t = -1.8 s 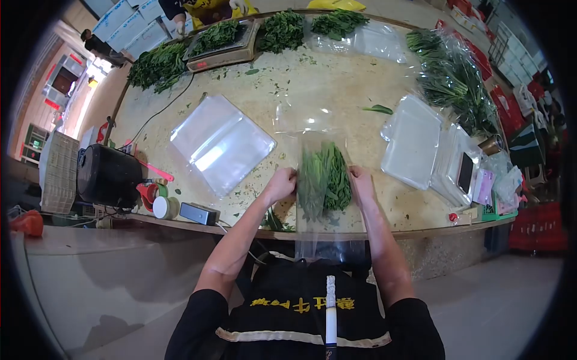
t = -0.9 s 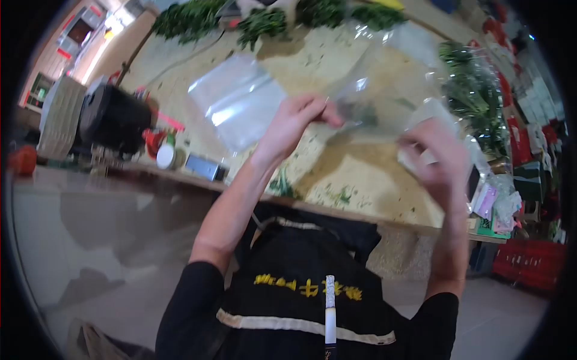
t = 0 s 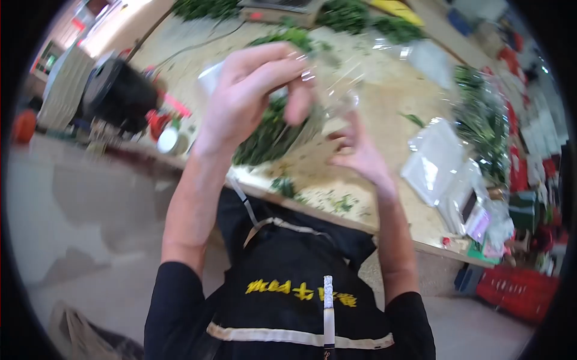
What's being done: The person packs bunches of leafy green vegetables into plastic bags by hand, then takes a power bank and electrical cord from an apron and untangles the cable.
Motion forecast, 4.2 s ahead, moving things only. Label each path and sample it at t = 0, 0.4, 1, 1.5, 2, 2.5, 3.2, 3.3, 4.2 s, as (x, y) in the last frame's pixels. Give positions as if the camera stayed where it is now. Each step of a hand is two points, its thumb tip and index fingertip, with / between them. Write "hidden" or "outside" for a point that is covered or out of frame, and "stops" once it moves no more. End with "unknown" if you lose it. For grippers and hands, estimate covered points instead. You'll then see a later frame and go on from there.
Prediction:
clear plastic bag of leafy greens: (275, 126) (392, 111) (477, 124) stops
thick black cable: hidden hidden hidden (323, 241) (256, 269) (226, 201) (345, 230) (337, 225) (319, 227)
white charging cable: (245, 202) (245, 202) (245, 202) (240, 205) (242, 215) (240, 197) stops
left hand: (296, 65)/(307, 84) (337, 54)/(353, 62) (236, 200)/(238, 199) (244, 203)/(244, 212) (247, 181)/(253, 181) (294, 214)/(304, 219) (252, 236)/(254, 233) (251, 240)/(251, 237) (261, 239)/(263, 232)
right hand: (330, 158)/(341, 107) (431, 97)/(429, 93) (430, 141)/(430, 133) (306, 248)/(293, 239) (270, 274)/(262, 273) (217, 217)/(207, 208) (335, 215)/(334, 205) (329, 220)/(331, 211) (311, 223)/(315, 214)

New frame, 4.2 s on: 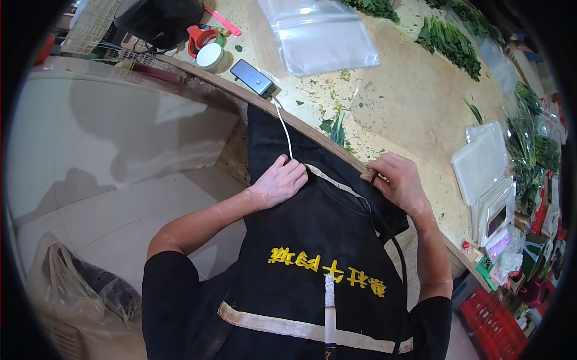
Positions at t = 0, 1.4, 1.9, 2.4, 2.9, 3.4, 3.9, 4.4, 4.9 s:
black box-shaped electronic device: hidden (287, 169) (287, 173) (293, 135) (238, 60) (254, 29) (279, 13) (283, 26) (324, 54)
thick black cable: (373, 187) (348, 188) (332, 193) (355, 170) (385, 134) (375, 158) (322, 129) (270, 64) (296, 14)
white charging cable: (286, 130) (286, 130) (286, 130) (297, 107) (245, 93) hidden hidden hidden (289, 93)
left hand: (297, 183)/(302, 175) (293, 180)/(290, 163) (281, 176)/(286, 150) (280, 168)/(289, 126) (228, 64)/(247, 66) (246, 31)/(252, 32) (276, 11)/(280, 16) (282, 19)/(296, 27) (257, 11)/(276, 8)
right hand: (366, 179)/(373, 170) (343, 188)/(343, 169) (303, 180)/(298, 160) (316, 145)/(320, 123) (395, 128)/(395, 115) (408, 151)/(400, 145) (336, 92)/(318, 63) (289, 22)/(292, 15) outside

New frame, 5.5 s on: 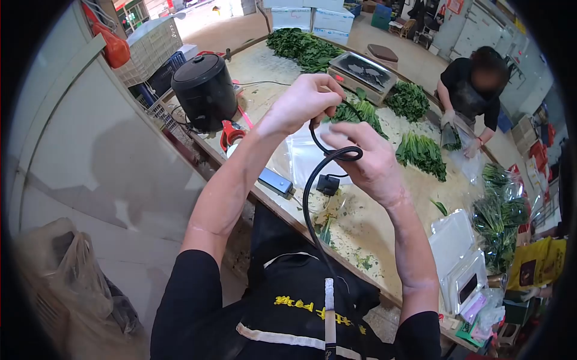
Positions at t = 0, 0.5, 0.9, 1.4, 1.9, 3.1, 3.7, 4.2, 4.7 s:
dark power bank with glossy face: (276, 182) (276, 182) (276, 182) (276, 182) (276, 182) (276, 182) (274, 181) (280, 168) (270, 176)
black box-shaped electronic device: (327, 184) (327, 184) (327, 184) (352, 185) hidden (303, 171) (317, 182) (336, 177) (334, 172)
thick black cable: (335, 155) (351, 152) (455, 144) (470, 163) (414, 165) (288, 167) (293, 213) (305, 211) (300, 202)
white charging cable: (298, 200) (298, 200) (298, 200) (320, 209) (306, 199) (306, 199) (308, 190) (310, 181) (298, 178)
left hand: (340, 96)/(342, 97) (350, 120)/(366, 122) (394, 188)/(390, 199) (379, 84)/(383, 86) (386, 196)/(377, 199) (359, 113)/(361, 64) (289, 195)/(301, 172) (282, 179)/(277, 162) (278, 182)/(270, 161)
right hand: (338, 158)/(330, 127) (331, 146)/(325, 134) (430, 111)/(433, 100) (486, 173)/(477, 156) (473, 152)/(465, 142) (312, 150)/(312, 151) (332, 156)/(329, 156) (348, 157)/(347, 156) (355, 155)/(352, 153)

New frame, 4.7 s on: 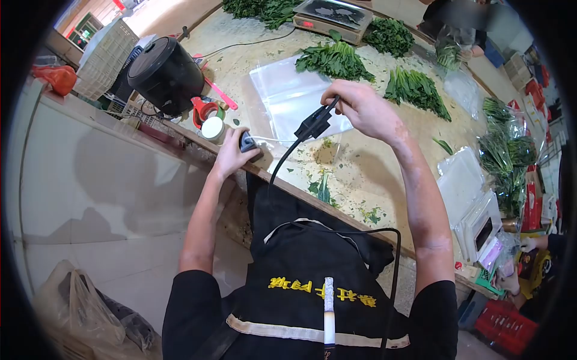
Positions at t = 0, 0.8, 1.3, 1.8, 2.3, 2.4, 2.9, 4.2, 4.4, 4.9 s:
dark power bank with glossy face: (248, 144) (245, 140) (277, 164) stops
black box-shaped electronic device: (313, 125) (283, 102) (269, 137) (241, 151) (243, 178) (251, 182) (282, 174) (283, 232) (284, 230) (287, 235)
thick black cable: (278, 169) (255, 163) (285, 181) (268, 207) (253, 266) (254, 268) (273, 268) (268, 271) (269, 272) (245, 268)
white charging cable: (275, 139) (257, 129) (252, 156) (250, 159) (249, 160) (256, 163) (272, 135) (310, 192) stops
left hand: (258, 148)/(244, 127) (255, 145)/(235, 141) (258, 167)/(248, 118) (261, 172)/(238, 135) (242, 190)/(238, 168) (247, 193)/(244, 171) (265, 205)/(261, 188) (279, 217)/(277, 219) stops
right hand: (332, 100)/(328, 99) (289, 76)/(282, 73) (269, 109)/(261, 109) (308, 155)/(296, 134) (300, 202)/(292, 188) (289, 193)/(284, 178) (285, 171)/(283, 159) (292, 228)/(298, 224) (294, 226)/(299, 218) (305, 225)/(308, 223)

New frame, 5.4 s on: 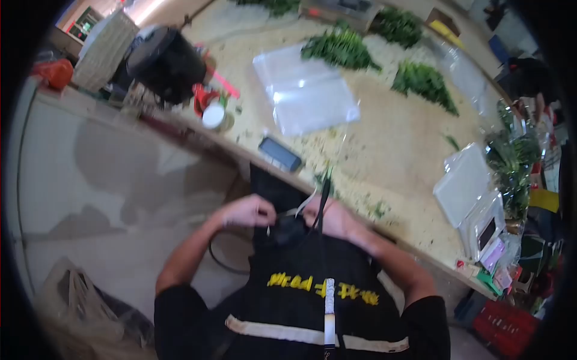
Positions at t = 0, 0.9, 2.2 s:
thick black cable: (252, 272) (264, 268) (270, 262)
left hand: (271, 222)/(273, 222) (276, 225)/(274, 221) (281, 214)/(286, 199)
right hand: (308, 216)/(310, 217) (297, 230)/(298, 217) (332, 210)/(336, 198)

